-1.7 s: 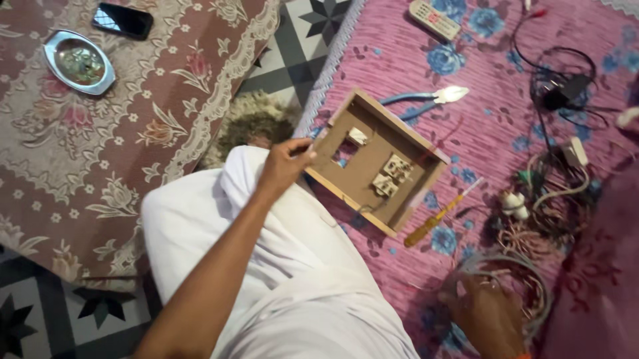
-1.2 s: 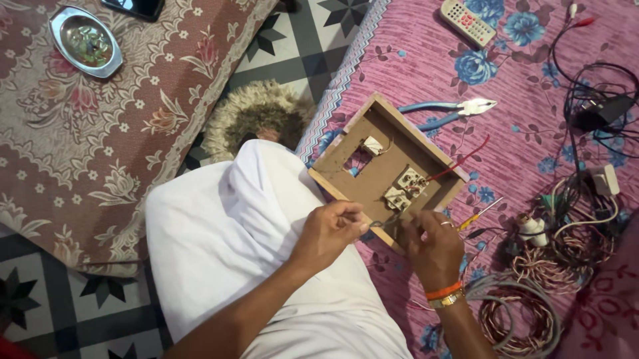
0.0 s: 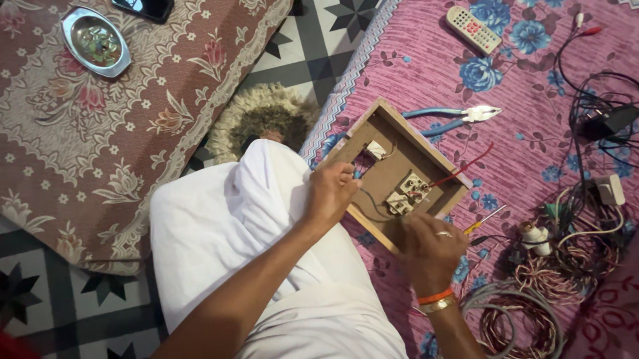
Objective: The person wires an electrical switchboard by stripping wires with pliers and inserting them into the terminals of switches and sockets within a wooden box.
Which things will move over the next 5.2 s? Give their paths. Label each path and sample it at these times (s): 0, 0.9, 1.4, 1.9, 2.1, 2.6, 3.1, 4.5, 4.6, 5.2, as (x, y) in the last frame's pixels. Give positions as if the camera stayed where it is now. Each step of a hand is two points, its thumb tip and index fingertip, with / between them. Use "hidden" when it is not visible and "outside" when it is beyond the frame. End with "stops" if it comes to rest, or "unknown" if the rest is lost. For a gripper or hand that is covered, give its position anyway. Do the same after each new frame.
wooden switchboard box: (393, 176) (392, 181) (470, 243) (463, 251) (468, 251) (407, 176) (404, 177) (475, 173) (475, 171) (423, 165)
short grey wire: (371, 202) (375, 212) (375, 212) (375, 212) (375, 212) (375, 212) (375, 212) hidden hidden (399, 206)
left hand: (359, 182)/(352, 170) (340, 170)/(319, 147) (459, 334)/(451, 285) (480, 335)/(484, 331) (482, 331)/(485, 325) (347, 176)/(354, 157) (346, 179)/(347, 170) (404, 242)/(422, 210) (405, 243)/(429, 204) (372, 184)/(382, 162)
right hand: (406, 227)/(408, 222) (411, 215)/(439, 210) (417, 214)/(401, 207) (405, 226)/(396, 213) (407, 227)/(401, 212) (432, 226)/(447, 208) (438, 225)/(453, 208) (492, 246)/(482, 208) (492, 246)/(483, 207) (412, 240)/(423, 216)

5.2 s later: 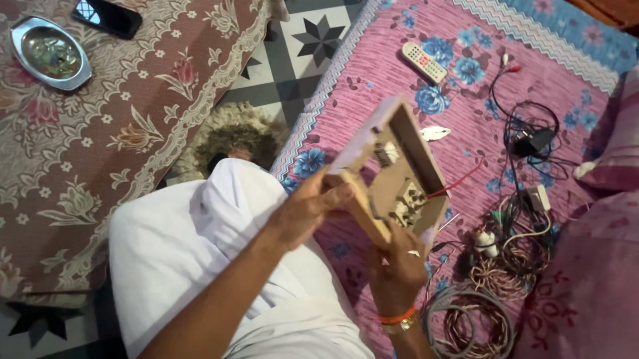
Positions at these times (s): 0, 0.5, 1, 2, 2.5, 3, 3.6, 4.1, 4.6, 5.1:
wooden switchboard box: (387, 175) (371, 180) stops
short grey wire: (373, 207) (331, 209) (340, 215) (351, 223) (353, 226) stops
left hand: (343, 193)/(350, 173) (310, 192)/(308, 172) (324, 194)/(323, 188) (352, 192)/(357, 192) (358, 193)/(357, 197) (363, 199)/(368, 200) (368, 195)/(369, 198) (381, 195)/(375, 200) stops
right hand: (381, 245)/(389, 221) (346, 241)/(353, 222) (375, 222)/(381, 213) (374, 218)/(381, 212) (371, 220)/(377, 212) stops

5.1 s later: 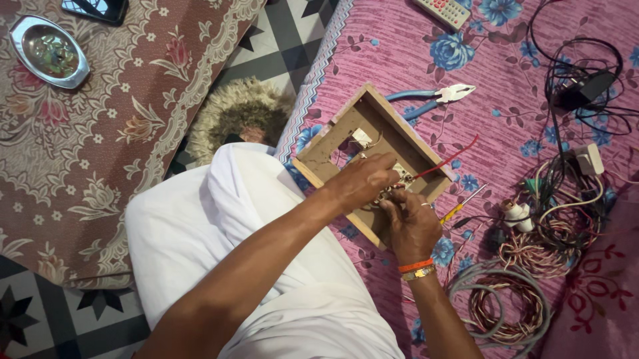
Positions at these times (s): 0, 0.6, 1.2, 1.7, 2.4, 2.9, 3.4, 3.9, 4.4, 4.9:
wooden switchboard box: (371, 166) (371, 166) (371, 166) (372, 170) (467, 247) (498, 265) (510, 268) (510, 270) (505, 270) (500, 268)
short grey wire: (371, 207) (371, 213) (361, 209) (358, 194) stops
left hand: (394, 177)/(392, 181) (391, 185)/(390, 188) (350, 178)/(353, 173) (328, 158)/(302, 127) (445, 345)/(461, 285) (502, 248)/(513, 234) (519, 254)/(514, 235) (504, 250)/(507, 237) (512, 246)/(505, 232) (510, 244)/(494, 235)
right hand: (383, 202)/(395, 193) (385, 207)/(391, 196) (381, 202)/(389, 196) (386, 199)/(393, 196) (541, 250)/(514, 247) (555, 290)/(525, 254) (558, 296)/(527, 254) (556, 289)/(518, 260) (548, 288)/(518, 253) (544, 286)/(520, 253)

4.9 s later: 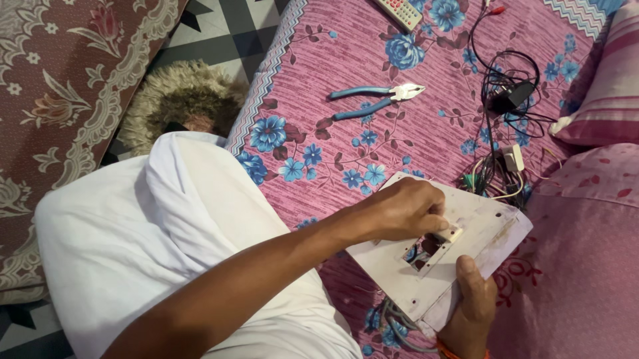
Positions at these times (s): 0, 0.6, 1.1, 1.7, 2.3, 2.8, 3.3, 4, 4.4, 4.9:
wooden switchboard box: (437, 247) (414, 206) (343, 165) (336, 161) (335, 160) (334, 158) (337, 166) (407, 203) (416, 225) (425, 233)
left hand: (442, 228)/(429, 221) (417, 197)/(406, 174) (320, 149)/(330, 133) (310, 144)/(323, 128) (304, 138)/(316, 125) (292, 122)/(300, 116) (289, 141)/(296, 122) (356, 230)/(376, 195) (330, 217)/(339, 195) (332, 226)/(342, 210)
right hand: (469, 261)/(449, 236) (469, 220)/(439, 203) (358, 163)/(370, 139) (334, 151)/(347, 137) (351, 157)/(361, 140) (366, 206)/(376, 192) (371, 216)/(397, 196) (425, 233)/(414, 223) (481, 262)/(459, 231) (491, 282)/(471, 253)

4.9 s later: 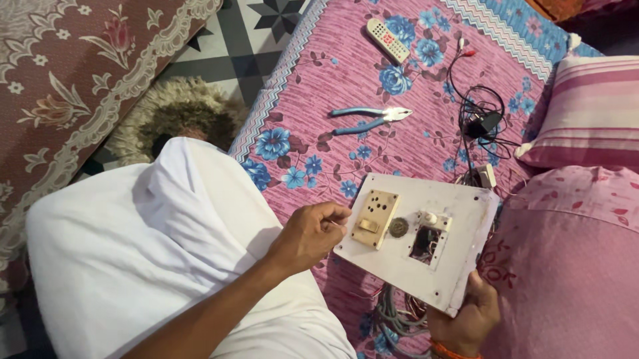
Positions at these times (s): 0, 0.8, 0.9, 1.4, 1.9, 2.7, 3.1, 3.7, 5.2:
wooden switchboard box: (417, 239) (423, 242) (424, 242) (423, 242) (415, 235) (409, 237) (411, 237) (325, 182) (337, 172)
short grey wire: (312, 206) (312, 206) (312, 206) (312, 206) (312, 206) (312, 206) (312, 206) (312, 206) (326, 216)
left hand: (342, 228)/(349, 215) (422, 238)/(427, 218) (422, 234)/(425, 218) (417, 230)/(422, 211) (393, 216)/(396, 208) (404, 206)/(406, 211) (407, 208)/(411, 213) (295, 185)/(293, 159) (331, 183)/(337, 176)
right hand: (478, 279)/(459, 255) (461, 281)/(456, 273) (458, 283)/(463, 274) (468, 277)/(447, 277) (434, 274)/(443, 260) (429, 274)/(448, 263) (441, 268)/(439, 263) (350, 239)/(353, 223) (353, 208)/(362, 199)

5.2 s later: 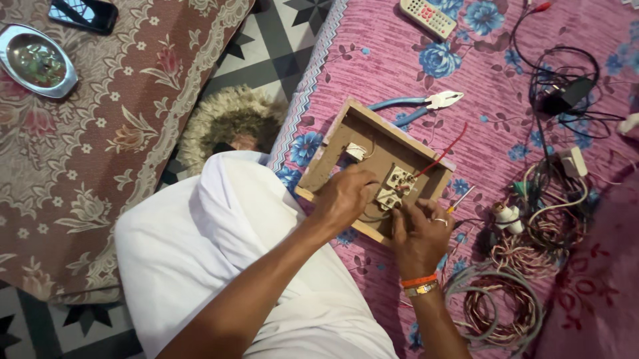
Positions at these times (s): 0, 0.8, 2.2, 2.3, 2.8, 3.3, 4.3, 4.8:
wooden switchboard box: (374, 174) (370, 180) (356, 178) stops
yellow screwdriver shaft: (454, 205) (454, 205) (494, 256) (573, 260) (350, 270) (328, 277) (304, 266) (333, 232)
translucent amber screwdriver handle: hidden (401, 252) (312, 298) (278, 292) (255, 247) (264, 269) (252, 297) hidden
short grey wire: (369, 217) (334, 206) stops
left hand: (367, 186)/(375, 178) (313, 190)/(302, 153) (314, 316)/(304, 311) (276, 311)/(272, 303) (237, 272)/(244, 258) (231, 297)/(240, 292) (274, 296)/(274, 281) (313, 266)/(325, 252)
right hand: (396, 212)/(405, 202) (418, 231)/(430, 243) (486, 263)/(474, 259) (550, 285)/(533, 269) (364, 288)/(361, 276) (345, 293)/(342, 269) (337, 263)/(352, 237) (357, 223)/(345, 217)

